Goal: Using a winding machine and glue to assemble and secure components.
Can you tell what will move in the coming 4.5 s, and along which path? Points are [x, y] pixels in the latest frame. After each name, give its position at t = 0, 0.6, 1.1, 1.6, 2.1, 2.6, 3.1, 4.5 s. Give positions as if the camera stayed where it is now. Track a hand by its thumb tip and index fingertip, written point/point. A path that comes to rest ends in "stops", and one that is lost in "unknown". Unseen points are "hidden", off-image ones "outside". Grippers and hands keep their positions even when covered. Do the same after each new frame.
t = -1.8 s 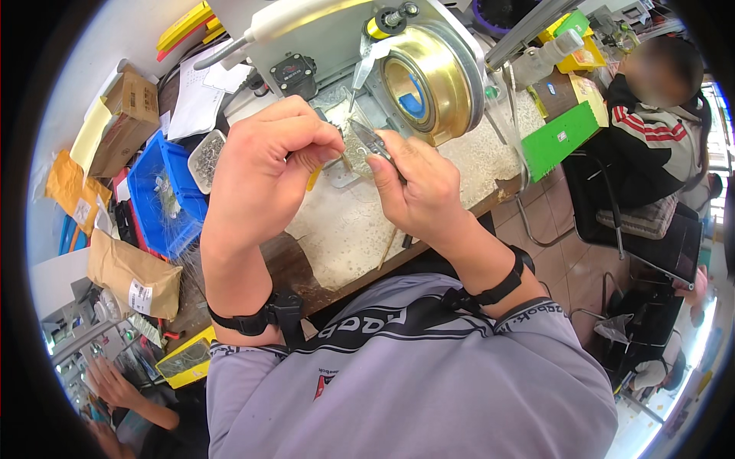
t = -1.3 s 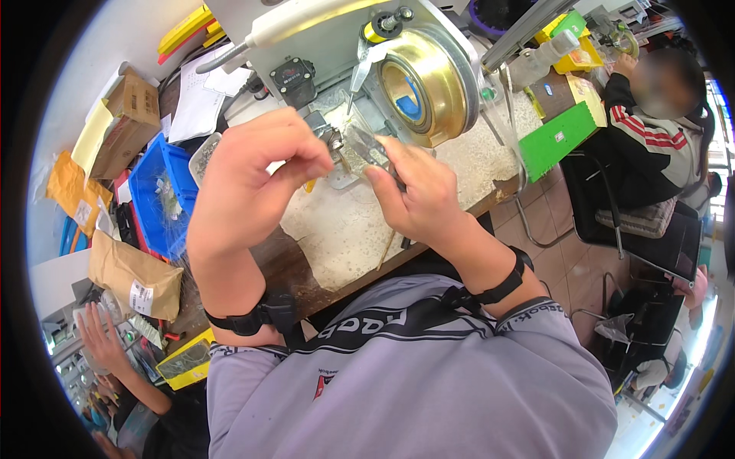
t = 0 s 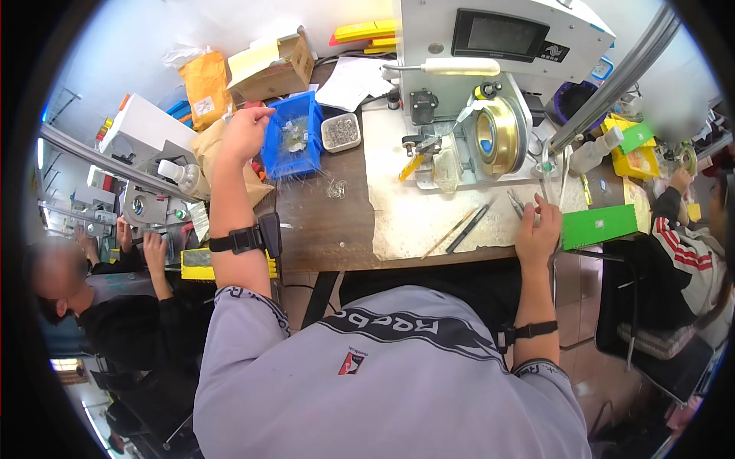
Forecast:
white glue bottle with teal nozzle: [608, 142] [608, 142] [608, 142] [608, 142] [608, 142] [608, 142] [608, 142] [592, 205]
small fishhook with thin line: [273, 110] [341, 122] [442, 158] [448, 141] [446, 140] [448, 137] [468, 187] [464, 185]
left hand: [266, 118]/[270, 112] [336, 124]/[342, 126] [405, 152]/[411, 160] [414, 155]/[415, 174] [397, 130]/[390, 133] [441, 141]/[437, 136] [457, 195]/[458, 188] [453, 192]/[457, 186]
right hand: [530, 206]/[536, 196] [527, 208]/[532, 201] [439, 164]/[438, 158] [451, 139]/[446, 143] [448, 137]/[445, 144] [451, 134]/[448, 145] [464, 184]/[462, 189] [616, 220]/[608, 193]

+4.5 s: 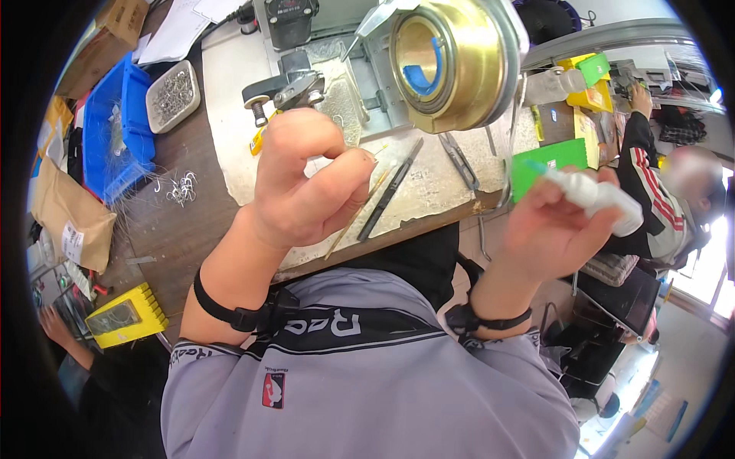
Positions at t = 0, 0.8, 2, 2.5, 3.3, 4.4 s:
white glue bottle with teal nozzle: [595, 197] [506, 200] [499, 196] [495, 195] [642, 113] [590, 81]
small fishhook with thin line: [377, 155] [376, 156] [377, 156] [366, 154] [350, 151] [369, 145]
right hand: [620, 222]/[605, 169] [535, 250]/[530, 184] [529, 244]/[525, 183] [525, 246]/[520, 182] [638, 102]/[630, 101] [508, 145]/[515, 106]

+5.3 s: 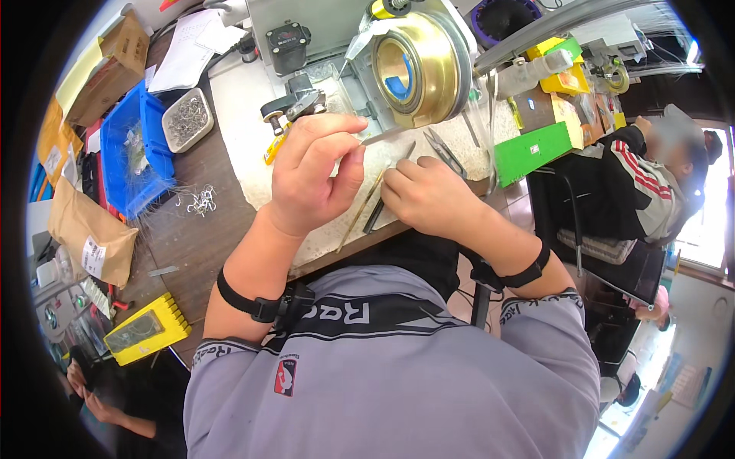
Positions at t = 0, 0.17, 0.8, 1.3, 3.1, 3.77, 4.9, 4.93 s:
black utility knife: [382, 200] [400, 210] [404, 170] [394, 191] [453, 172] [441, 175] [427, 180] [427, 180]
small fishhook with thin line: [364, 141] [362, 142] [335, 137] hidden [366, 140] stops
left hand: [354, 146]/[353, 143] [354, 143]/[353, 140] [325, 145]/[322, 136] unknown
right hand: [401, 203]/[403, 194] [406, 210]/[406, 200] [377, 171]/[385, 146] [368, 185]/[373, 163] [422, 187]/[445, 156] [393, 176]/[414, 154] [389, 179]/[409, 159] [388, 179]/[409, 158]

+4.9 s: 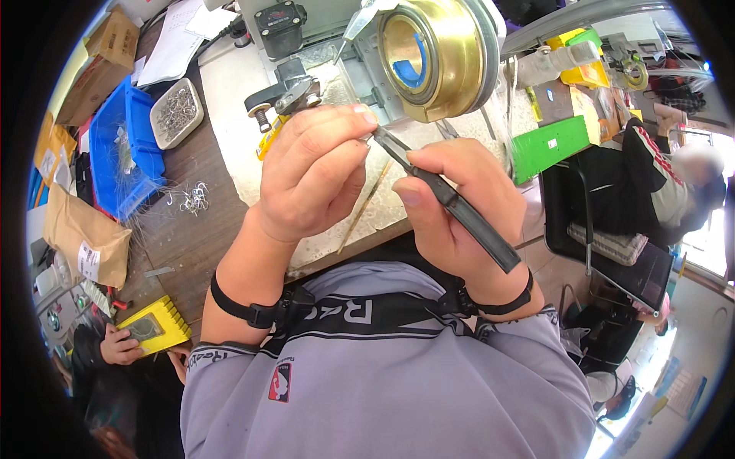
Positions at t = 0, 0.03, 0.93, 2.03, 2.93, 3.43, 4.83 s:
black utility knife: [442, 190] [442, 191] [468, 230] [409, 181] stops
small fishhook with thin line: [370, 135] [370, 135] [372, 146] [396, 134] [401, 144] [393, 147] [361, 140]
left hand: [361, 144]/[362, 142] [362, 144]/[362, 142] [361, 149]/[362, 153] [381, 140]/[376, 137] [370, 152]/[394, 148] [358, 156]/[386, 151] [335, 139]/[359, 146]
right hand: [396, 185]/[421, 162] [395, 185]/[420, 161] [441, 238]/[459, 221] [420, 142]/[422, 126] [418, 152]/[424, 147] [420, 159]/[418, 137] [511, 136]/[516, 137]

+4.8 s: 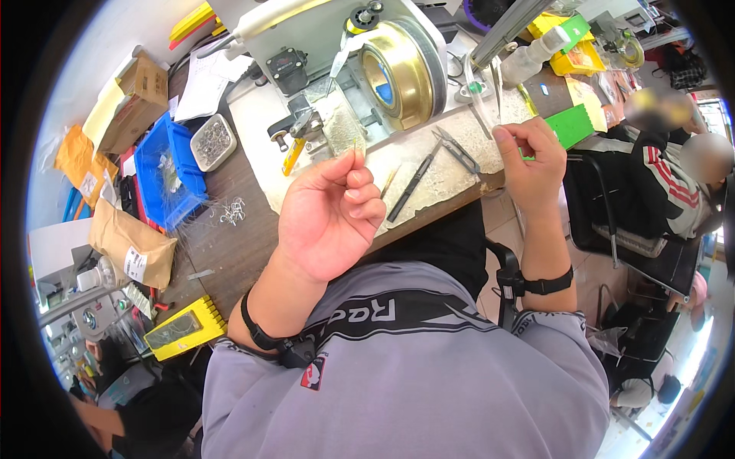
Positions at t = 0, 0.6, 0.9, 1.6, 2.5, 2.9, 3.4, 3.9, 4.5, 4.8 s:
white glue bottle with teal nozzle: [551, 42] [551, 42] [550, 41] [522, 155] [444, 164] [444, 164] [484, 161] [601, 53] [546, 41] [556, 42]
small fishhook with thin line: [356, 151] [352, 163] [341, 156] [363, 163] [368, 168] [368, 167] [369, 166] [345, 161] [303, 122] [294, 109]
left hand: [338, 153]/[354, 156] [345, 165]/[343, 162] [334, 158]/[336, 156] [343, 170]/[349, 169] [351, 179]/[353, 175] [350, 177]/[352, 174] [348, 177]/[356, 173] [335, 163]/[341, 163] [301, 128]/[292, 125] [292, 116]/[285, 117]
right hand: [495, 132]/[501, 132] [534, 83]/[550, 82] [531, 49]/[558, 49] [562, 181]/[555, 136] [485, 206]/[485, 147] [483, 202]/[478, 145] [510, 189]/[503, 142] [591, 44]/[589, 47] [544, 40]/[557, 43] [507, 54]/[511, 54]

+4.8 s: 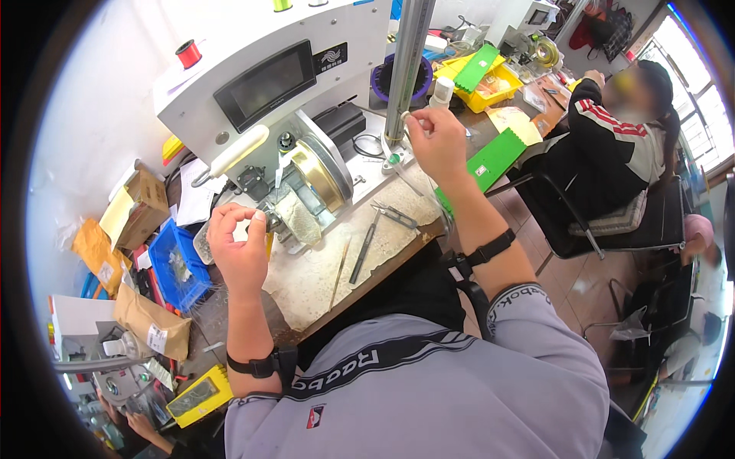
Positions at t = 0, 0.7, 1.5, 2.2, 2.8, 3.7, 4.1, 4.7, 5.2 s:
small fishhook with thin line: [262, 211] [280, 234] [324, 267] outside hidden hidden hidden hidden hidden
left hand: [262, 217]/[257, 218] [270, 240]/[270, 236] [312, 274]/[292, 243] [344, 286]/[345, 281] [287, 255]/[285, 260] [269, 255]/[262, 271] [257, 262]/[249, 278] [260, 270]/[249, 284] [309, 223]/[302, 197]
right hand: [409, 123]/[414, 120] [413, 135]/[417, 121] [336, 275]/[336, 268] outside [406, 128]/[408, 132] [391, 135]/[391, 133] [374, 147]/[377, 144] [298, 268]/[302, 257] [360, 170]/[364, 169]

